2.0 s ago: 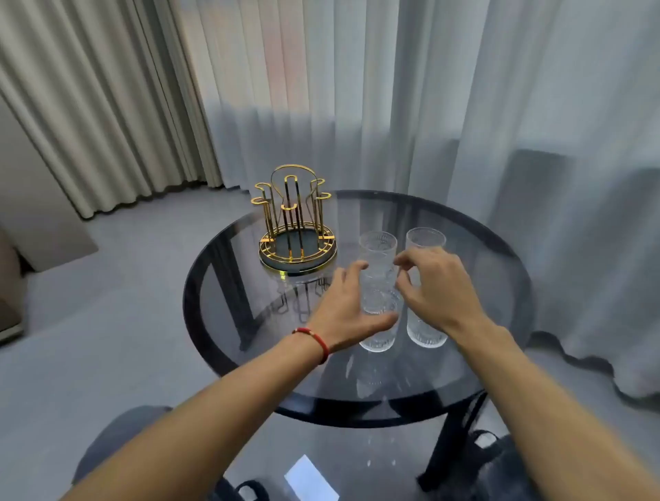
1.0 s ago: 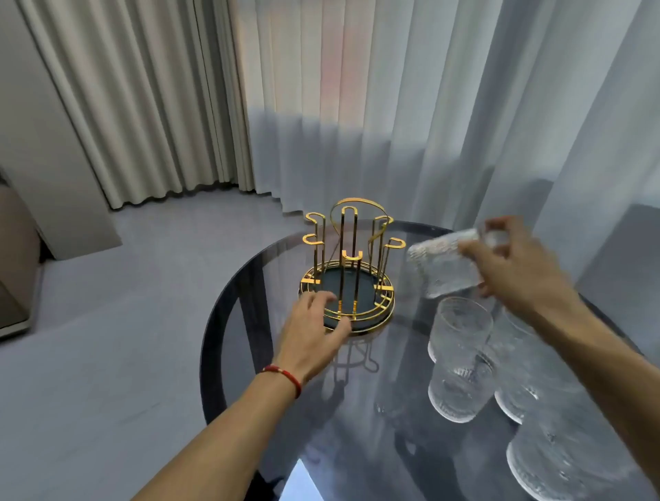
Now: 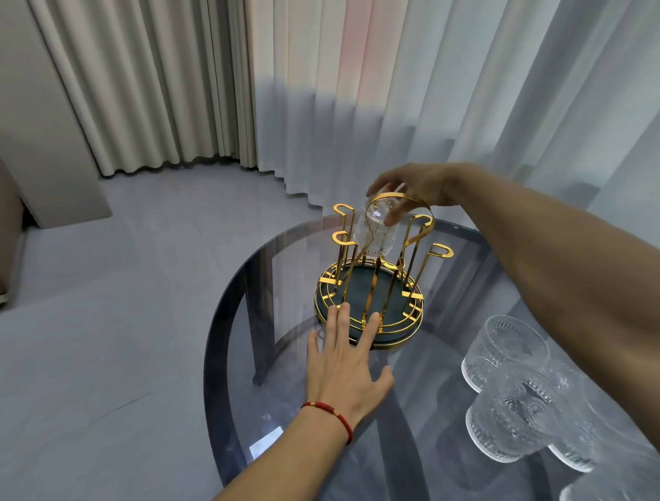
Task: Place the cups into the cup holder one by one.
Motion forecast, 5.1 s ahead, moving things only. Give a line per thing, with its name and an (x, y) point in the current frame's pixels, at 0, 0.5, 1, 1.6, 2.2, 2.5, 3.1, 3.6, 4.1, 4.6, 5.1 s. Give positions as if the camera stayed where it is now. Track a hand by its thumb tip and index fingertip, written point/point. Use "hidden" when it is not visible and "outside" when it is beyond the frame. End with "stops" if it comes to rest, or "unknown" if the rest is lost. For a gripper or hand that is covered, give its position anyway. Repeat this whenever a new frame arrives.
clear ribbed glass cup: (510, 416) (510, 416) (510, 416) (486, 370) (490, 279) (385, 137) (340, 222) (338, 231) stops
clear ribbed glass cup: (501, 351) (501, 351) (501, 351) (501, 351) (501, 351) (501, 351) (501, 351) (501, 351) (501, 351) (490, 361) (464, 370)
left hand: (390, 360)/(375, 308) (391, 360)/(372, 305) (479, 402)/(474, 353) (490, 359)/(468, 329) (406, 336)/(399, 314) (406, 377)/(402, 322) (390, 379)/(394, 321) (389, 376)/(393, 320) (422, 364)/(425, 339) (487, 377)/(457, 332) (478, 366)/(448, 337)
right hand: (387, 224)/(368, 199) (479, 236)/(459, 229) (507, 426)/(537, 381) (508, 421)/(524, 336) (555, 273)/(545, 226) (402, 113)/(423, 90) (327, 204)/(340, 188) (344, 224)/(346, 184) (497, 352)/(522, 304) (483, 377)/(511, 330) (456, 397)/(456, 314)

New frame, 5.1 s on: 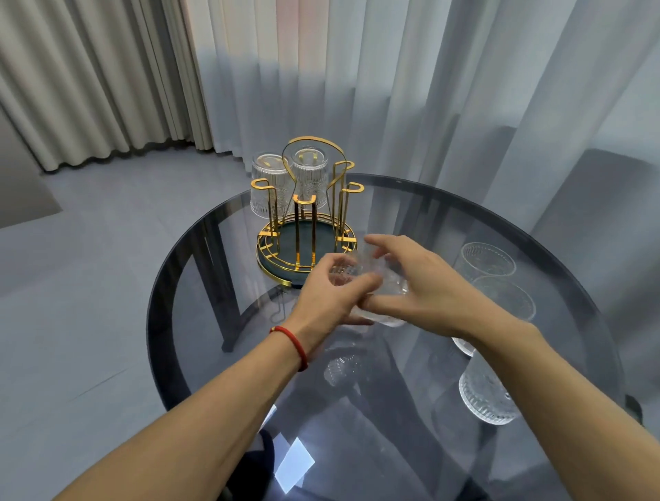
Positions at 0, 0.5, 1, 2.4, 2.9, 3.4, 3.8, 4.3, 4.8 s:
clear ribbed glass cup: (373, 286) (382, 259) (392, 153) (345, 189) stops
clear ribbed glass cup: (493, 385) (493, 385) (493, 385) (493, 385) (493, 385) (467, 362) (402, 304) (367, 251) (269, 162)
left hand: (379, 278)/(360, 261) (343, 258)/(348, 254) (332, 292)/(334, 267) (336, 300)/(331, 273) (364, 334)/(366, 305) (483, 406)/(460, 328) (398, 292)/(376, 281) (324, 274)/(323, 268) (324, 306)/(324, 281)
right hand: (356, 302)/(362, 239) (395, 244)/(397, 232) (400, 138)/(416, 133) (392, 191)/(377, 152) (493, 331)/(518, 306) (450, 408)/(481, 320) (409, 324)/(416, 271) (372, 258)/(394, 210) (259, 139)/(293, 105)

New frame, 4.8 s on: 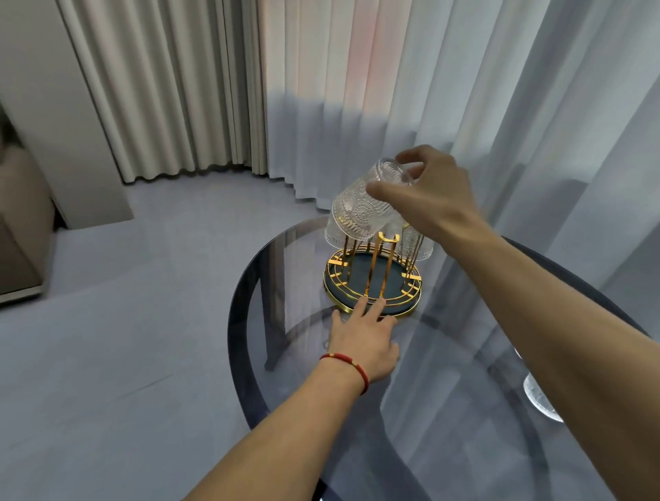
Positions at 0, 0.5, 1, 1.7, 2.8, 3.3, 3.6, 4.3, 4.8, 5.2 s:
clear ribbed glass cup: (368, 201) (346, 235) (341, 243) stops
clear ribbed glass cup: (547, 395) (547, 395) (547, 395) (560, 361) (492, 353) (496, 294) (479, 223) (422, 252) (430, 262) (430, 262)
left hand: (393, 340)/(392, 315) (400, 335)/(388, 320) (408, 338)/(395, 318) (463, 344)/(462, 327) (498, 363)/(467, 318) (415, 335)/(407, 300) (406, 348)/(401, 306) (399, 348)/(398, 309) (413, 330)/(415, 307) (447, 345)/(454, 322)
right hand: (368, 182)/(395, 153) (340, 213)/(367, 210) (335, 240)/(358, 211) (531, 350)/(538, 319) (531, 349)/(497, 330) (513, 289)/(525, 261) (486, 208)/(510, 183) (406, 242)/(430, 208) (462, 272)/(480, 242) (528, 331)/(588, 314)

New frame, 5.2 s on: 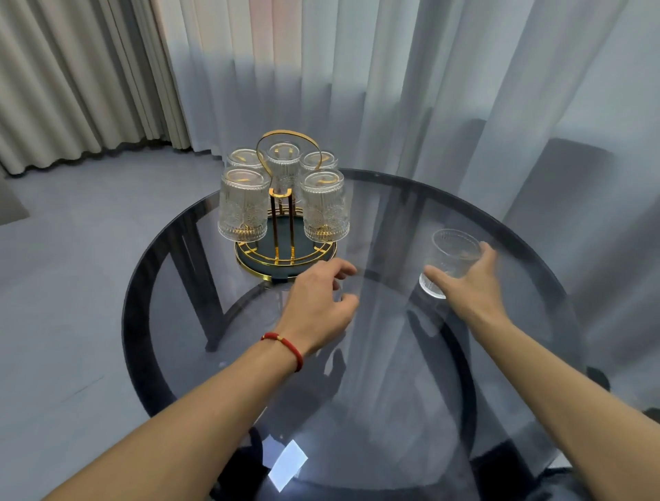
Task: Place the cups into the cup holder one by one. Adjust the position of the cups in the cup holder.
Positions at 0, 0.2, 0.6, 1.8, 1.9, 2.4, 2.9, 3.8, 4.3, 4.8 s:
clear ribbed glass cup: (450, 263) (442, 265) (366, 286) (275, 198) (277, 211) (279, 218) stops
left hand: (348, 292)/(354, 269) (359, 295)/(359, 272) (373, 271)/(349, 259) (307, 301)/(301, 264) (308, 302)/(302, 266) (310, 298)/(303, 263) (327, 302)/(322, 275) (323, 301)/(320, 279) stops
right hand: (427, 267)/(479, 243) (420, 266)/(455, 242) (346, 316)/(366, 244) (249, 181)/(281, 146) (252, 193)/(280, 164) (276, 189)/(292, 175) (321, 214)/(315, 179) (335, 212)/(329, 181) (334, 125)/(315, 142) (332, 115)/(317, 156)

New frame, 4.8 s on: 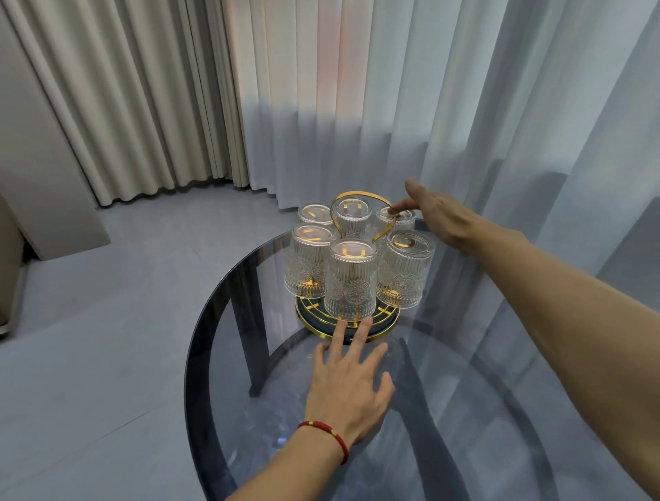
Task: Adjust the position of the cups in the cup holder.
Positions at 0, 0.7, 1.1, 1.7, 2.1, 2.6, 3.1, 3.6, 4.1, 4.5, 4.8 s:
left hand: (388, 370)/(383, 340) (386, 369)/(383, 340) (387, 370)/(382, 337) (373, 369)/(367, 335) (373, 368)/(367, 334) (369, 367)/(367, 338) stops
right hand: (410, 177)/(387, 213) (410, 181)/(390, 213) (377, 158)/(363, 174) (348, 155)/(344, 192) (354, 152)/(349, 190) (353, 154)/(349, 189) (353, 155)/(342, 184) (311, 199)/(316, 207) (328, 195)/(305, 206) (335, 195)/(306, 195) (328, 190)/(310, 187)

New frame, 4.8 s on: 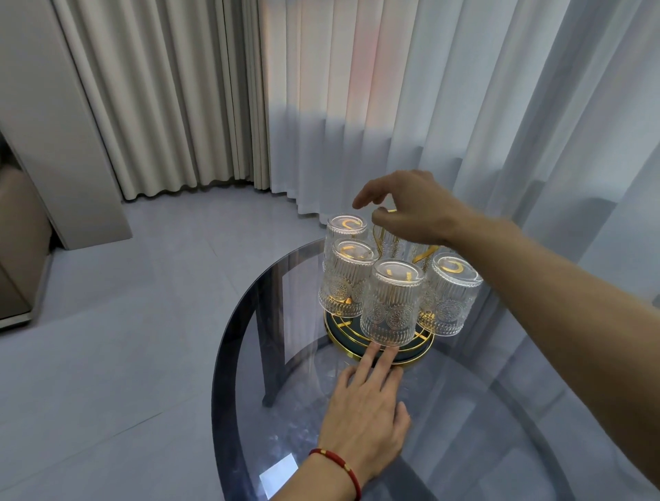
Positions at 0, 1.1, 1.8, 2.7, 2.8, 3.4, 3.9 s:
left hand: (403, 397)/(401, 364) (399, 398)/(396, 368) (401, 399)/(398, 366) (401, 402)/(401, 376) (400, 402)/(395, 412) (357, 285)/(359, 248) (351, 290)/(353, 252)
right hand: (376, 208)/(355, 204) (351, 300)/(340, 256) (378, 293)/(387, 255) (386, 307)/(389, 268) (397, 308)/(395, 269) (405, 324)/(391, 269) (410, 320)/(397, 265)

